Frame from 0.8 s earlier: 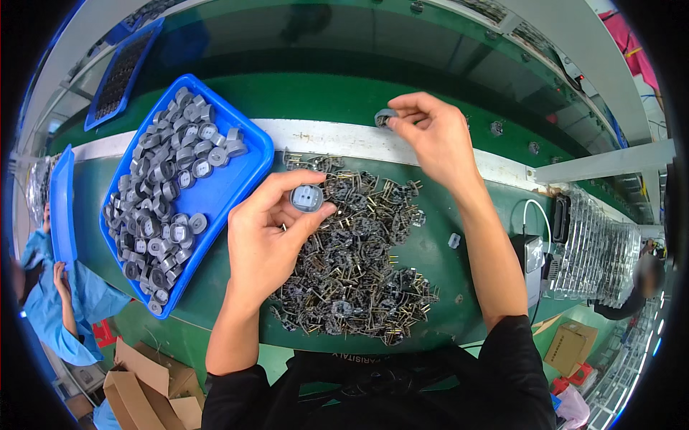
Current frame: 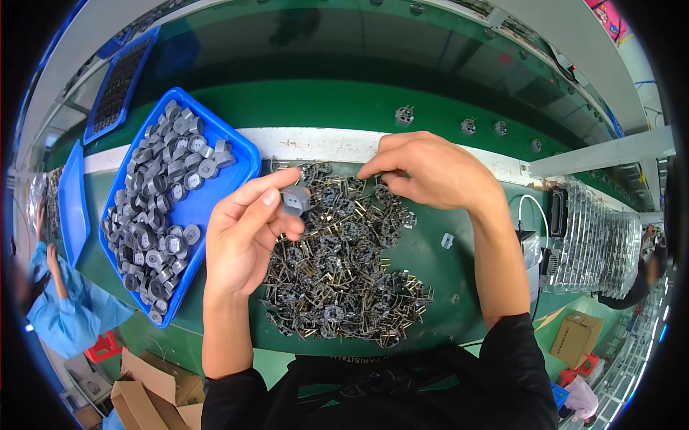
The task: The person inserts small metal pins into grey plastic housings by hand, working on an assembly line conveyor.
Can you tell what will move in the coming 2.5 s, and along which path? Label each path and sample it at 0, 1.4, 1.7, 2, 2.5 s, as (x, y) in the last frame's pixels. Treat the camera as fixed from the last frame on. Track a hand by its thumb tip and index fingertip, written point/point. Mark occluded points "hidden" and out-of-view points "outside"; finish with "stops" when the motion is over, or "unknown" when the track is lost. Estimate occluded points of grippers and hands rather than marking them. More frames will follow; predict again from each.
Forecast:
round grey plastic housing: (295, 200) (303, 204) (305, 203) (305, 205) (314, 198)
left hand: (269, 191)/(291, 170) (309, 225)/(292, 192) (308, 222)/(294, 187) (310, 224)/(296, 189) (305, 216)/(300, 184)
right hand: (389, 181)/(368, 173) (319, 197)/(320, 186) (320, 197)/(321, 187) (319, 197)/(323, 188) (324, 188)/(320, 174)

